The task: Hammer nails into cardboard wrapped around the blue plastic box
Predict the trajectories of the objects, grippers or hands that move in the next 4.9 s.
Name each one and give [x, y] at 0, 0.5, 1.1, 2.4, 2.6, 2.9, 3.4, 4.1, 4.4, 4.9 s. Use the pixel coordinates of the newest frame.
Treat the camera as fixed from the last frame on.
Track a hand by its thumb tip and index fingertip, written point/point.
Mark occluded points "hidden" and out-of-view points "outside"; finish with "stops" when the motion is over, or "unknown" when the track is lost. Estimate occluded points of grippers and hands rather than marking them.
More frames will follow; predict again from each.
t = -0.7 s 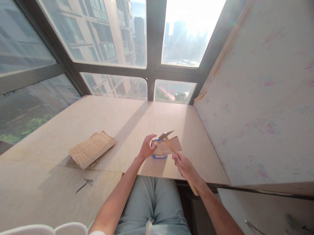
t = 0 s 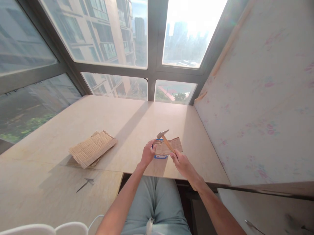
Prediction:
wooden-handled hammer: [171, 148] [176, 151] [175, 152] [174, 152] [175, 152] [184, 154] [191, 173] [186, 185] [183, 186] [186, 183]
thin metal nail: [84, 185] [84, 185] [84, 185] [84, 185] [84, 185] [84, 185] [81, 189] [77, 194] [81, 186] [88, 171]
left hand: [155, 145]/[156, 139] [156, 145]/[158, 141] [156, 146]/[161, 139] [159, 144]/[161, 144] [160, 145]/[160, 143] [158, 145]/[158, 140] [98, 178]/[94, 174] [79, 193]/[83, 190] [78, 191]/[81, 192] [97, 174]/[98, 166]
right hand: [171, 153]/[172, 158] [175, 154]/[175, 160] [174, 155]/[174, 161] [173, 155]/[173, 162] [174, 155]/[175, 161] [180, 155]/[180, 160] [184, 179]/[187, 182] [178, 193]/[180, 193] [175, 194]/[177, 193] [178, 187]/[180, 190]

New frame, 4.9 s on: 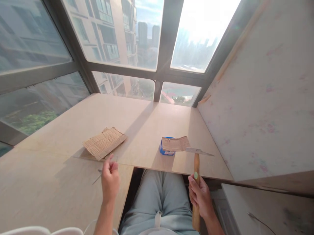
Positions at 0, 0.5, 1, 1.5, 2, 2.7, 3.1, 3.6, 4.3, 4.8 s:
wooden-handled hammer: [197, 174] [208, 172] [208, 166] [201, 166] [199, 166] [194, 156] [183, 146] stops
thin metal nail: [111, 159] [174, 131] [179, 131] [176, 137] [174, 136] [174, 137] stops
left hand: [114, 164]/[114, 157] [172, 129]/[172, 128] [177, 135]/[175, 129] [174, 138]/[175, 138] [173, 138]/[175, 137] [173, 139]/[174, 137] [173, 139]/[173, 134] [172, 139]/[172, 135] [171, 139]/[171, 139] [172, 139]/[172, 133]
right hand: [190, 177]/[190, 180] [203, 176]/[201, 179] [203, 170]/[201, 174] [196, 170]/[195, 173] [194, 169]/[193, 173] [191, 158]/[192, 165] [184, 149]/[186, 155] stops

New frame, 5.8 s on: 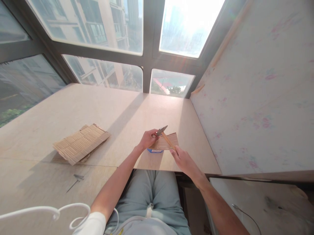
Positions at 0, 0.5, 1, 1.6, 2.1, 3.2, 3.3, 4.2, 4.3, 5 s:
wooden-handled hammer: [170, 144] [171, 144] [170, 144] [174, 144] [178, 146] [182, 141] [182, 141] [197, 152] [196, 153] [193, 159]
thin metal nail: [72, 186] [72, 186] [72, 186] [72, 186] [72, 186] [72, 186] [72, 186] hidden hidden [74, 171]
left hand: [160, 137]/[161, 134] [159, 137]/[160, 136] [158, 138]/[160, 135] [159, 138]/[161, 134] [156, 138]/[155, 129] [152, 141]/[149, 138] [151, 141]/[149, 139] [78, 181]/[73, 179] [79, 182]/[74, 179] [77, 173]/[77, 167]
right hand: [172, 150]/[174, 155] [172, 149]/[174, 155] [171, 150]/[174, 155] [174, 149]/[175, 155] [177, 149]/[179, 157] [175, 142]/[178, 144] [174, 142]/[178, 145] [188, 154]/[189, 157] [188, 156]/[188, 158] [186, 162]/[187, 166]

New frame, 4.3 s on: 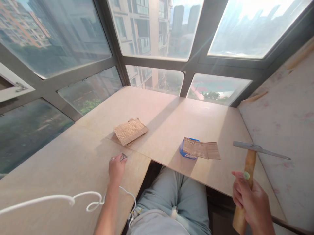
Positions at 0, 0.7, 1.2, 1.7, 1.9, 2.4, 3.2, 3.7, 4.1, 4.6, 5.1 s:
wooden-handled hammer: [248, 172] [241, 178] [245, 182] [240, 178] [238, 177] [235, 174] [216, 154] [214, 152] [213, 152] [210, 153] [215, 154]
thin metal nail: hidden [127, 149] [196, 137] [199, 139] [199, 140] [198, 140] [198, 139] [197, 140] stops
left hand: [125, 158]/[122, 156] [128, 151]/[127, 147] [198, 136]/[195, 134] [200, 139]/[200, 138] [199, 140]/[199, 139] [198, 140]/[198, 140] [197, 141]/[197, 140] stops
right hand: [236, 172]/[232, 175] [232, 177]/[230, 183] [235, 181]/[235, 190] [231, 177]/[230, 184] [229, 176]/[227, 180] [227, 173]/[225, 178] [214, 157]/[214, 165] [212, 157]/[214, 165] [212, 157]/[213, 164] [210, 159]/[211, 165] [214, 158]/[213, 165]

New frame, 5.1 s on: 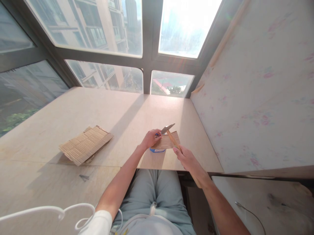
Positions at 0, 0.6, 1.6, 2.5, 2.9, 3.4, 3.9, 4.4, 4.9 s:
wooden-handled hammer: [175, 144] [176, 144] [173, 144] [174, 143] [178, 146] [170, 157] [168, 163] [167, 166] [182, 160]
thin metal nail: [83, 178] [83, 178] [83, 178] [83, 178] [83, 178] [80, 180] [78, 182] [73, 183] [96, 163]
left hand: [161, 137]/[163, 134] [160, 135]/[162, 135] [161, 137]/[162, 130] [159, 138]/[163, 130] [150, 138]/[149, 128] [83, 182]/[79, 177] [79, 184]/[81, 180] [70, 190]/[73, 191] [96, 166]/[96, 165]
right hand: [175, 148]/[176, 154] [176, 147]/[178, 154] [173, 148]/[175, 155] [175, 148]/[177, 155] [177, 150]/[179, 157] [166, 162]/[169, 167] [163, 168]/[168, 175] [161, 170]/[169, 177] [178, 164]/[180, 170]

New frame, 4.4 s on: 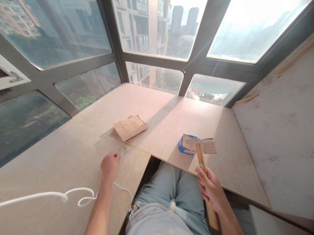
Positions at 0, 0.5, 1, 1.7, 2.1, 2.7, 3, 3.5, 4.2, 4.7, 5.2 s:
wooden-handled hammer: [202, 165] [220, 166] [231, 170] [228, 168] [227, 167] [226, 167] [226, 164] [220, 158] [209, 148] stops
thin metal nail: [119, 151] [142, 141] [195, 129] [204, 135] [203, 135] [202, 136] [203, 136] [204, 136] hidden hidden hidden
left hand: [117, 156]/[117, 157] [140, 144]/[138, 144] [185, 128]/[186, 130] [197, 136]/[202, 133] [197, 137]/[202, 134] [195, 138]/[201, 135] [195, 138]/[200, 135] [196, 138]/[201, 136] [196, 139]/[196, 138] stops
right hand: [197, 167]/[201, 177] [216, 168]/[214, 176] [227, 172]/[227, 182] [224, 168]/[223, 177] [222, 168]/[221, 177] [223, 168]/[222, 178] [222, 165]/[220, 173] [215, 159]/[215, 167] [210, 152]/[210, 159] stops

